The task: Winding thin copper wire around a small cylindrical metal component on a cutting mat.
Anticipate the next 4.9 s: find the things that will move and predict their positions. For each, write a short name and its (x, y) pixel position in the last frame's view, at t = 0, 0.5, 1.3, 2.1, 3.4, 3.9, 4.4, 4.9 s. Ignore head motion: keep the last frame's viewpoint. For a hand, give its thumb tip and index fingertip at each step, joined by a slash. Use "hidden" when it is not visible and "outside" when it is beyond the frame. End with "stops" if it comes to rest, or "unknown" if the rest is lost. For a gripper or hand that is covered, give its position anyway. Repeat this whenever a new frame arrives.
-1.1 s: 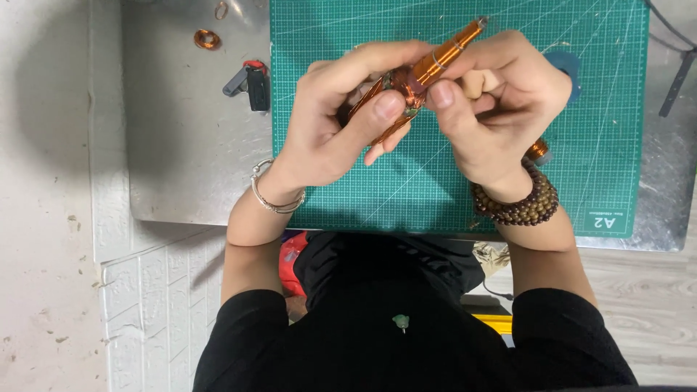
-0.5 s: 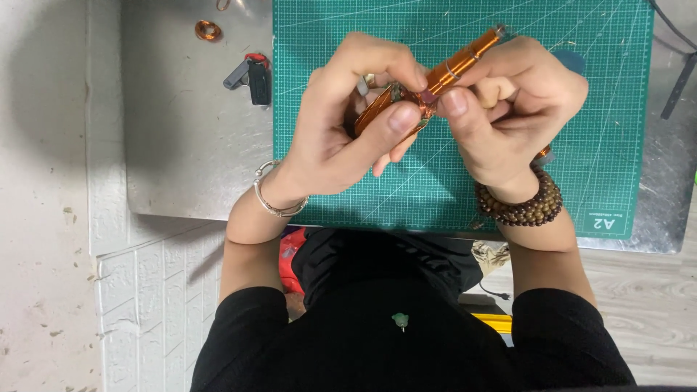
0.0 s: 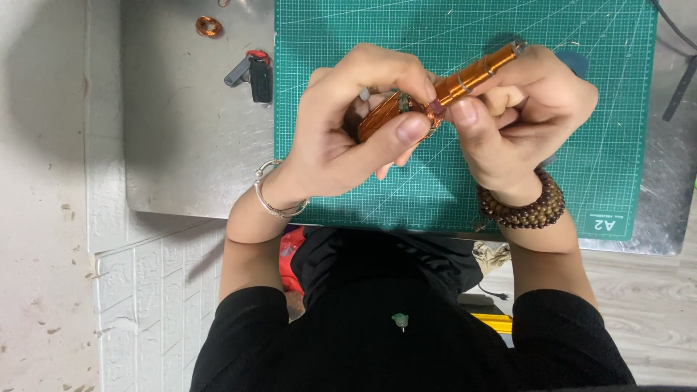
left hand: (417, 118)/(425, 95) (432, 141)/(410, 83) (422, 133)/(413, 90) (405, 138)/(422, 67) (441, 99)/(440, 45) (431, 98)/(434, 41) (429, 106)/(423, 52) (427, 107)/(423, 53)
right hand: (459, 96)/(457, 86) (453, 100)/(448, 92) (456, 103)/(439, 106) (430, 90)/(409, 75) (462, 74)/(464, 54) (455, 77)/(459, 58) (454, 80)/(458, 62) (451, 83)/(458, 70)

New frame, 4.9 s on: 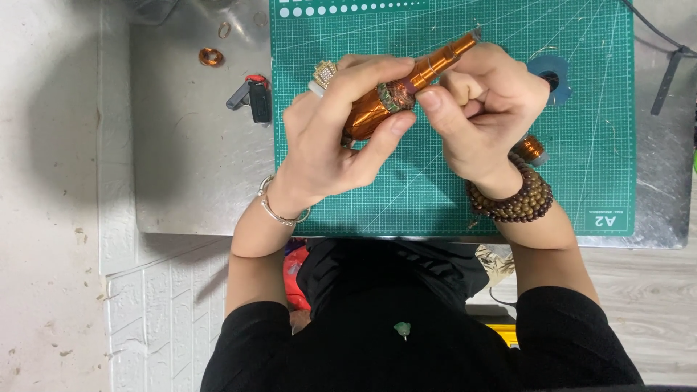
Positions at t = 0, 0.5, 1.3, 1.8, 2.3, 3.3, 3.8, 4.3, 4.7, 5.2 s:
left hand: (408, 115)/(400, 66) (408, 115)/(402, 68) (394, 112)/(405, 67) (380, 103)/(409, 66) (378, 99)/(412, 67) (389, 102)/(416, 61) (377, 110)/(390, 93) (382, 132)/(392, 106) (377, 131)/(390, 110) (392, 137)/(389, 107)
right hand: (429, 91)/(436, 80) (431, 93)/(436, 82) (431, 89)/(437, 85) (434, 91)/(434, 84) (436, 89)/(434, 84) (430, 84)/(438, 80) (405, 104)/(420, 97) (408, 119)/(422, 106) (402, 123)/(406, 133) (412, 117)/(410, 116)

